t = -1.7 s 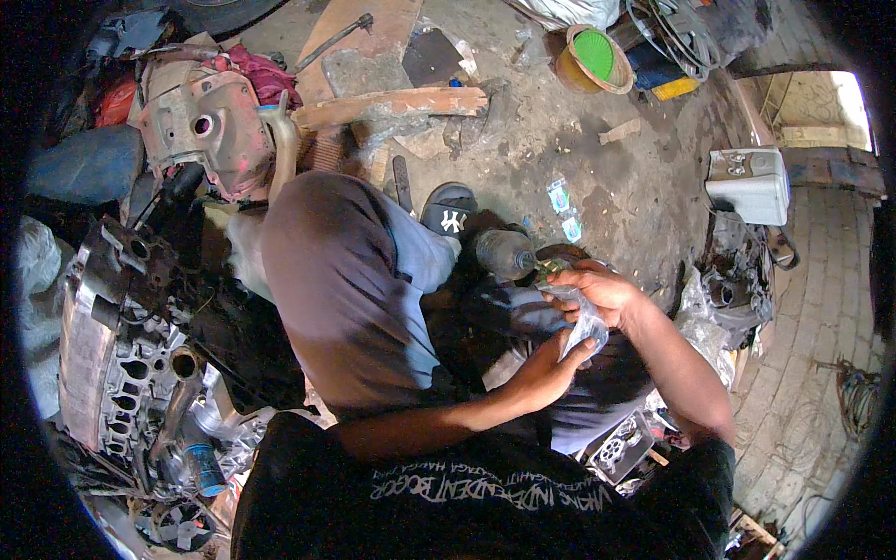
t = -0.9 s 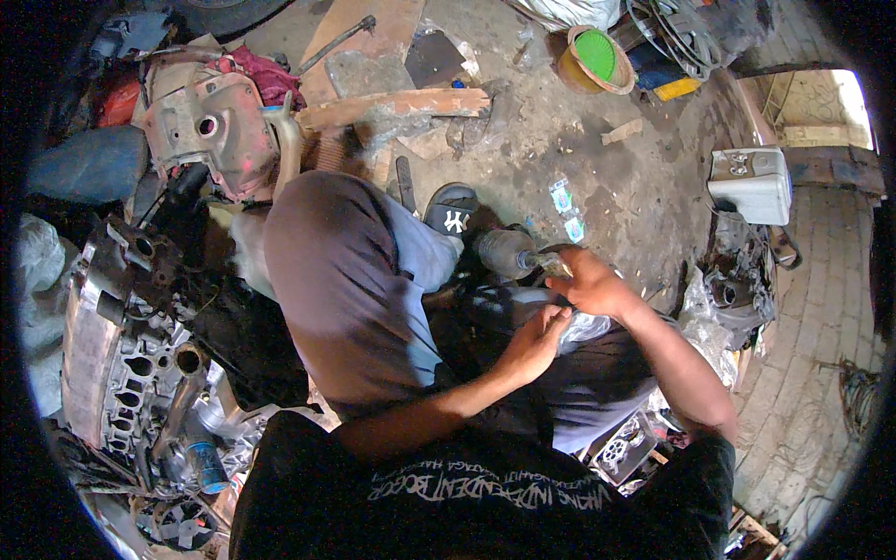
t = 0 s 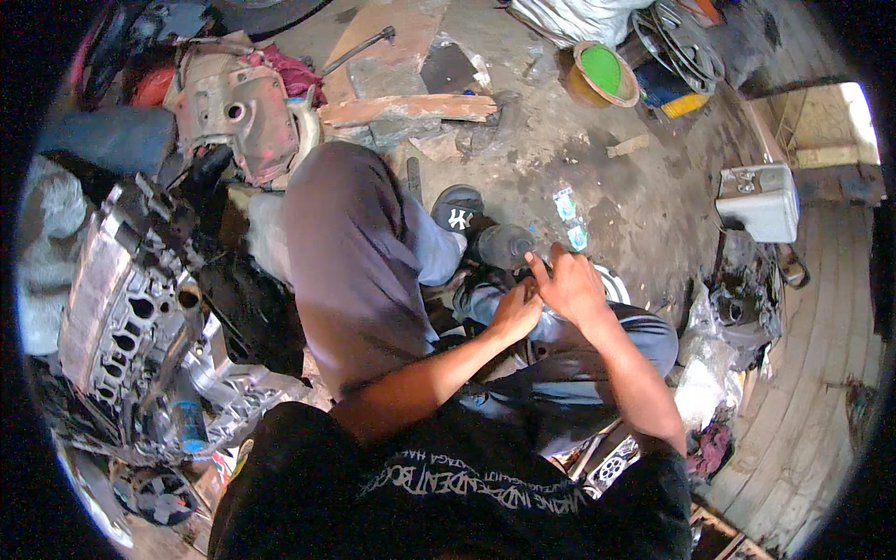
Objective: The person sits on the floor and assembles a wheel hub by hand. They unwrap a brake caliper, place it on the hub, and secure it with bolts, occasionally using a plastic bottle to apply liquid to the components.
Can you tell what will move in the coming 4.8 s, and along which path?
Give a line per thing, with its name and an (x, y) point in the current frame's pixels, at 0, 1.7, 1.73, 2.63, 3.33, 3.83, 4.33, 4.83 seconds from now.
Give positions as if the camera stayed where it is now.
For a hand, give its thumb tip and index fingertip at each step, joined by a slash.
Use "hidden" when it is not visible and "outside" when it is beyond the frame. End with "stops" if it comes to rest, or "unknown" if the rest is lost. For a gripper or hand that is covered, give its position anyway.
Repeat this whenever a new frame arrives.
small clear plastic bag: (549, 322) (533, 274) (533, 273) (538, 319) (543, 312) (549, 299) (556, 299) (544, 257)
left hand: (539, 287)/(537, 292) (542, 289)/(532, 289) (543, 289)/(533, 287) (543, 291)/(536, 286) (543, 293)/(548, 301) (542, 286)/(548, 303) (541, 287)/(551, 301) (524, 249)/(527, 240)
right hand: (535, 260)/(556, 265) (539, 257)/(534, 244) (540, 259)/(534, 246) (540, 272)/(528, 254) (528, 245)/(537, 243) (545, 242)/(540, 248) (546, 262)/(550, 252) (545, 266)/(549, 251)

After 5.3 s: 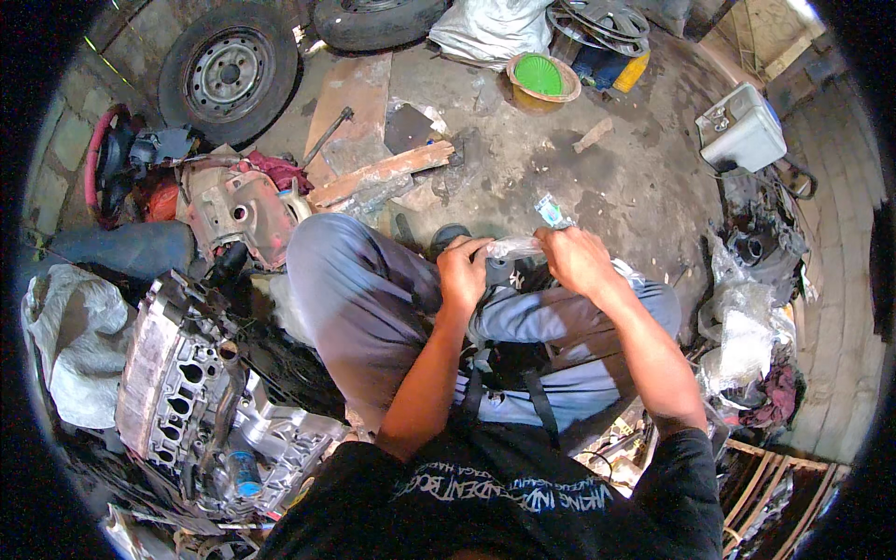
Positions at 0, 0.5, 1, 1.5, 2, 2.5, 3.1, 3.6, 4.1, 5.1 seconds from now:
small clear plastic bag: (514, 248) (517, 244) (520, 246) (533, 246) (533, 244) (538, 239) (538, 241) (535, 231) (527, 230) (532, 173)
left hand: (486, 250)/(488, 240) (483, 246)/(489, 233) (486, 246)/(490, 236) (499, 258)/(498, 237) (496, 257)/(498, 239) (495, 255)/(497, 240) (491, 255)/(485, 236) (489, 253)/(481, 233) (497, 236)/(488, 224) (460, 147)/(456, 138)
right hand: (552, 249)/(543, 242) (548, 244)/(550, 242) (553, 248)/(555, 248) (562, 246)/(563, 244) (560, 236)/(559, 234) (568, 230)/(569, 228) (564, 236)/(567, 233) (563, 235)/(561, 232) (547, 241)/(541, 234) (544, 169)/(546, 162)

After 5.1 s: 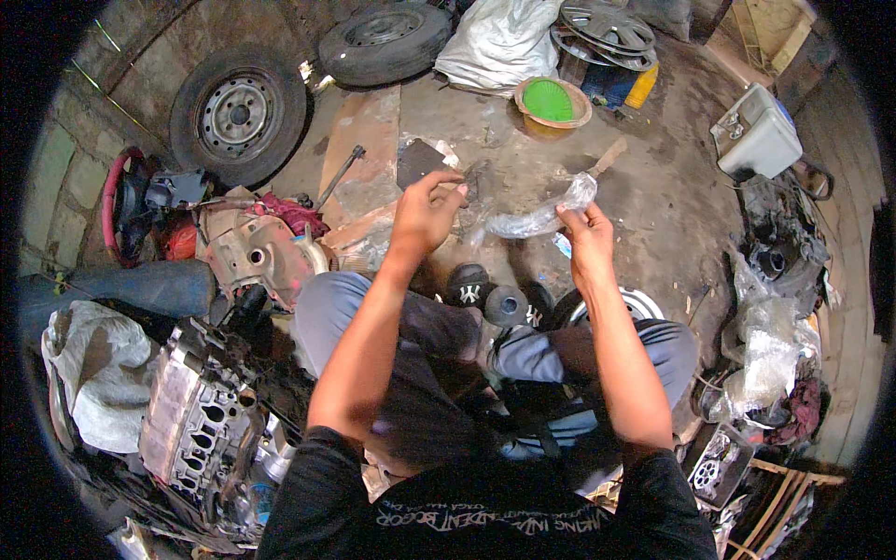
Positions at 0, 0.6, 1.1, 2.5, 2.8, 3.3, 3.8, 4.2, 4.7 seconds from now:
small clear plastic bag: (540, 218) (492, 230) (484, 238) stops
grimy plastic bottle: (505, 307) (505, 307) (512, 308) (614, 252) (691, 254) (748, 292) (707, 318) (632, 328) (641, 364)
blue bottle cap: hidden hidden hidden hidden hidden hidden hidden (590, 374) (622, 394)
left hand: (466, 194)/(462, 183) (470, 225)/(463, 224) (484, 304)/(502, 277) (617, 288)/(590, 200) (676, 296)/(658, 200) (726, 338)/(727, 251) (686, 358)/(698, 283) (623, 364)/(621, 299) (617, 391)/(640, 329)
right hand: (555, 210)/(557, 202) (499, 242)/(501, 232) (509, 335)/(499, 284) (629, 242)/(650, 202) (724, 262)/(752, 206) (775, 311)/(794, 284) (689, 377)/(689, 366) (584, 385)/(593, 376) (593, 379)/(607, 365)

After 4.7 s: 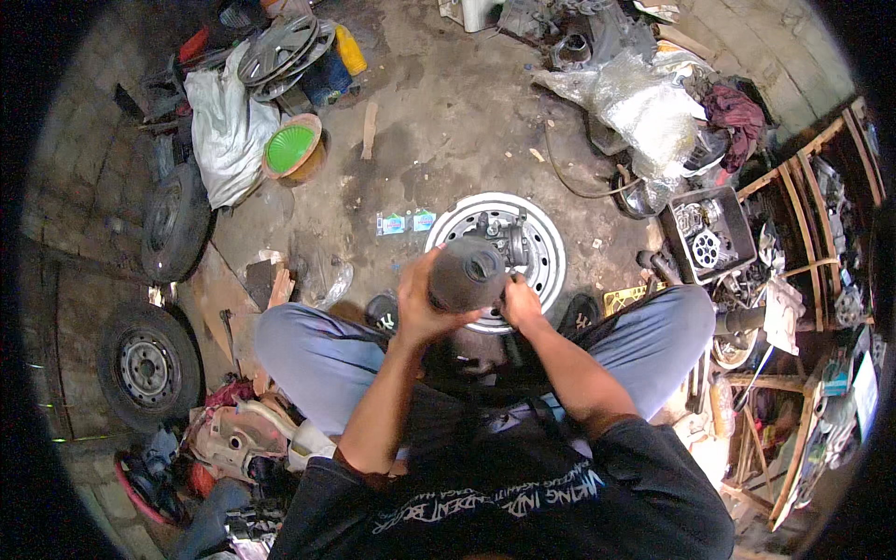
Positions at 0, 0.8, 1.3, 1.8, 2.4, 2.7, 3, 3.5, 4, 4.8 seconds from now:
grimy plastic bottle: (466, 274) (549, 299) (558, 303) (556, 297) (567, 306) (574, 299) (579, 305) (582, 300) (586, 290) (598, 270)
blue bottle cap: (524, 289) (594, 275) (621, 282) (618, 274) (634, 286) (635, 273) (639, 280) (636, 274) (632, 266) (643, 248)
left hand: (482, 308)/(442, 249) (564, 327)/(551, 264) (573, 326)/(571, 264) (576, 323)/(572, 263) (585, 332)/(583, 270) (590, 327)/(586, 266) (593, 327)/(591, 267) (596, 323)/(592, 263) (600, 317)/(592, 258) (608, 298)/(595, 238)
right hand: (506, 295)/(506, 273) (589, 296)/(606, 274) (613, 299)/(617, 271) (613, 289)/(630, 273) (626, 292)/(641, 277) (627, 282)/(642, 269) (635, 296)/(640, 270) (630, 290)/(640, 267) (622, 277)/(639, 260) (627, 243)/(647, 250)

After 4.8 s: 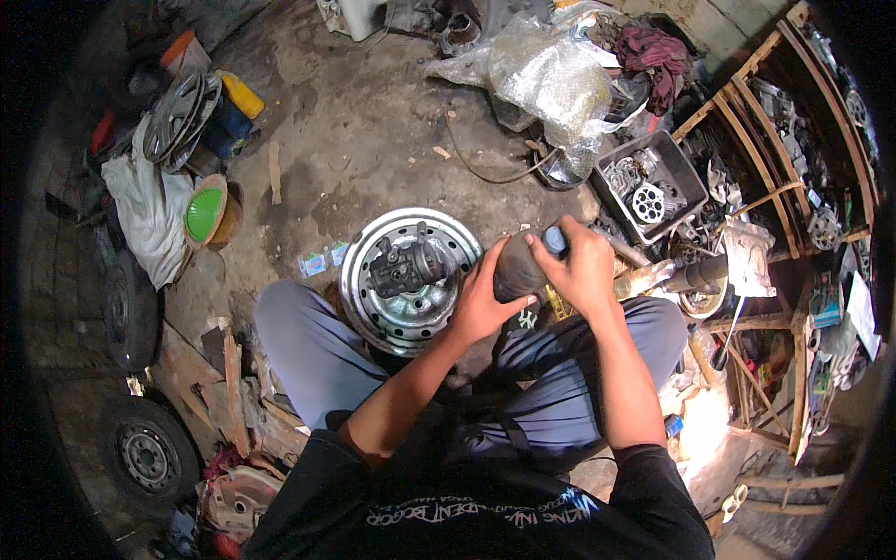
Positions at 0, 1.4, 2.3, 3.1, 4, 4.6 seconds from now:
grimy plastic bottle: (524, 265) (525, 228) stops
left hand: (532, 299)/(503, 238) (477, 267)/(467, 214) (384, 211)/(366, 180) (238, 255)/(238, 233) (328, 236)/(357, 200) (607, 388)/(594, 336)
right hand: (533, 240)/(561, 240) (538, 199)/(556, 166) (534, 172)/(548, 144) (753, 350)/(766, 337) unknown

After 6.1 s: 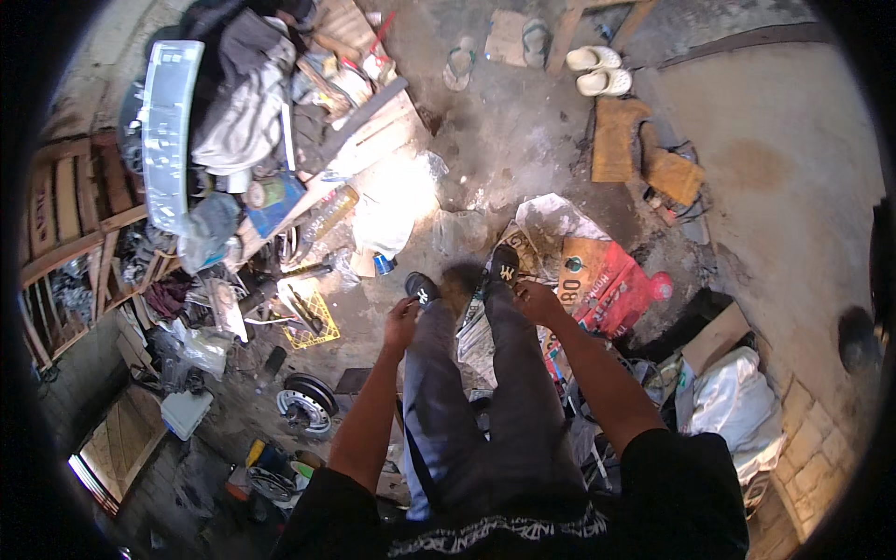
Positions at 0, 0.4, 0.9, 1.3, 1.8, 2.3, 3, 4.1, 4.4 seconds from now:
large clear plastic sheet: (461, 234) (465, 225) (456, 252) (390, 280) (400, 375) (382, 488) (325, 523) (241, 496) (264, 455)
left hand: (415, 302)/(417, 299) (454, 237)/(430, 226) (423, 273)/(427, 275) (358, 324)/(300, 315) (419, 418)/(395, 406) (369, 506)/(349, 506) (326, 534)/(319, 530) (244, 502)/(244, 499) (264, 466)/(261, 462)
right hand: (513, 300)/(517, 294) (483, 240)/(497, 212) (508, 245)/(503, 242) (476, 279)/(456, 271) (391, 423)/(360, 401) (356, 495)/(342, 503) (306, 525)/(309, 530) (238, 496)/(239, 491) (258, 450)/(258, 448)

